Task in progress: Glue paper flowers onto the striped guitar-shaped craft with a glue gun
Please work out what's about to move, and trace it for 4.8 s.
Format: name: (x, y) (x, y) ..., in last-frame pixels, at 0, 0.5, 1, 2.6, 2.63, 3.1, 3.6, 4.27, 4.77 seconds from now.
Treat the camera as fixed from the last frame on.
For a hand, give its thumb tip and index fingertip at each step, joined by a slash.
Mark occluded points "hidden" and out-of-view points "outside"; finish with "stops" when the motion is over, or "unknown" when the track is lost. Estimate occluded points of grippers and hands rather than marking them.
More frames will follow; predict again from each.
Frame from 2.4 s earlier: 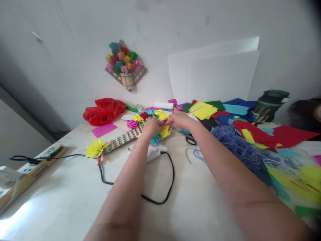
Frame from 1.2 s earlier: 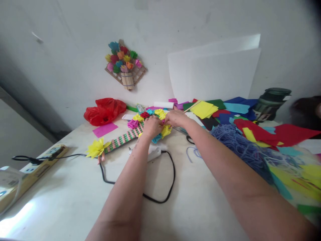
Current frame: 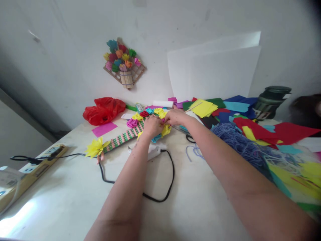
thin wooden stick: (191, 109) (192, 110) (188, 108) stops

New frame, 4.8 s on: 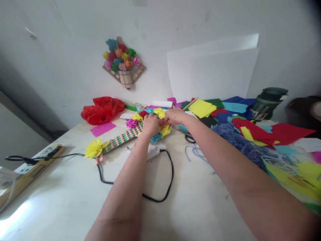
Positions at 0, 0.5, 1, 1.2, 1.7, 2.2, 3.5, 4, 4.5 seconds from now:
white glue gun: (151, 151) (151, 151) (151, 151) (151, 151) (151, 151) (151, 151) (137, 161) (167, 118) (183, 113)
thin wooden stick: (187, 107) (186, 107) (189, 106) (191, 104) (211, 120) (212, 131) (205, 130) hidden hidden
left hand: (161, 125)/(163, 125) (161, 125)/(163, 125) (161, 125)/(162, 125) (161, 125)/(163, 126) (161, 125)/(163, 127) (150, 121)/(156, 119) (132, 111)/(133, 106) (127, 107)/(127, 102) (159, 124)/(160, 125)
right hand: (167, 125)/(165, 125) (166, 124)/(165, 124) (168, 123)/(166, 123) (169, 122)/(167, 122) (182, 122)/(183, 123) (185, 127)/(184, 127) (146, 163)/(145, 157) (169, 127)/(171, 122) (183, 123)/(188, 122)

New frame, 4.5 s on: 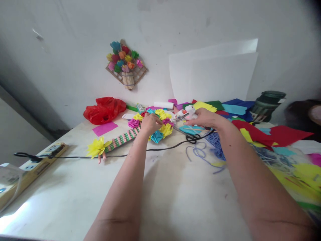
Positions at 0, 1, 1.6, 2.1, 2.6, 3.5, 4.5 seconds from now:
white glue gun: (185, 114) (181, 118) (181, 118) (179, 119) (179, 119) (178, 121) (183, 115)
right hand: (184, 123)/(189, 122) (181, 126)/(183, 122) (180, 127)/(182, 123) (180, 127)/(181, 123) (179, 127)/(181, 122) (179, 129)/(181, 122) (184, 125)/(186, 122)

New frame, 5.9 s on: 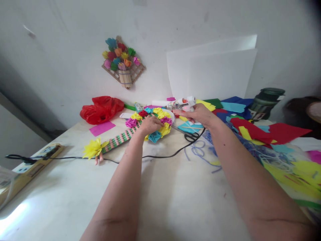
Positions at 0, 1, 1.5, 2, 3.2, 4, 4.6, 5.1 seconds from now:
white glue gun: (184, 104) (184, 104) (184, 104) (162, 124) (139, 157) stops
right hand: (178, 114)/(184, 115) (178, 114)/(186, 116) (178, 114)/(186, 116) (166, 133)/(160, 126) (142, 159)/(140, 154) (174, 124)/(173, 124) (172, 141)/(171, 144) (148, 161)/(150, 154)

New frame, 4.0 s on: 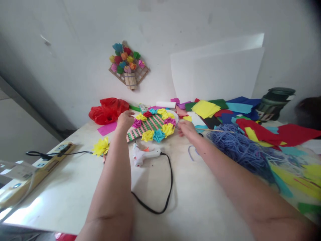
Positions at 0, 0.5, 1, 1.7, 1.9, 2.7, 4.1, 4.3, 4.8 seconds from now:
striped guitar-shaped craft with paper flowers: (145, 127) (142, 129) (139, 126) (144, 104) (156, 109) (149, 146) (153, 140) stops
white glue gun: (144, 153) (144, 153) (144, 155) (128, 139) hidden hidden (123, 140) stops
left hand: (132, 121)/(134, 114) (129, 144)/(130, 130) (129, 136)/(127, 121) (136, 123)/(129, 104) (142, 127)/(138, 108) (135, 154)/(134, 136) (171, 136)/(172, 135) stops
right hand: (178, 124)/(177, 124) (176, 141)/(176, 144) (152, 160)/(154, 153) (130, 143)/(132, 141) (123, 141)/(123, 139) (165, 144)/(166, 149) (183, 125)/(182, 125) (183, 126)/(182, 126) (188, 130)/(186, 130)

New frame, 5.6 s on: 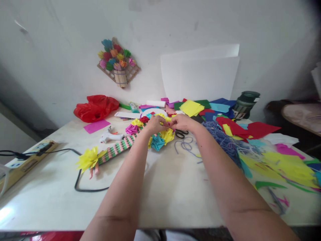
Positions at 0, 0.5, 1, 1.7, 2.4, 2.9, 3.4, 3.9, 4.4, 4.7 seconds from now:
right hand: (173, 128)/(170, 129) (188, 125)/(184, 124) (183, 121)/(183, 123) (176, 125)/(180, 128) (178, 129)/(169, 127) (176, 131)/(168, 129) (173, 129)/(168, 127) (173, 129)/(168, 127) unknown

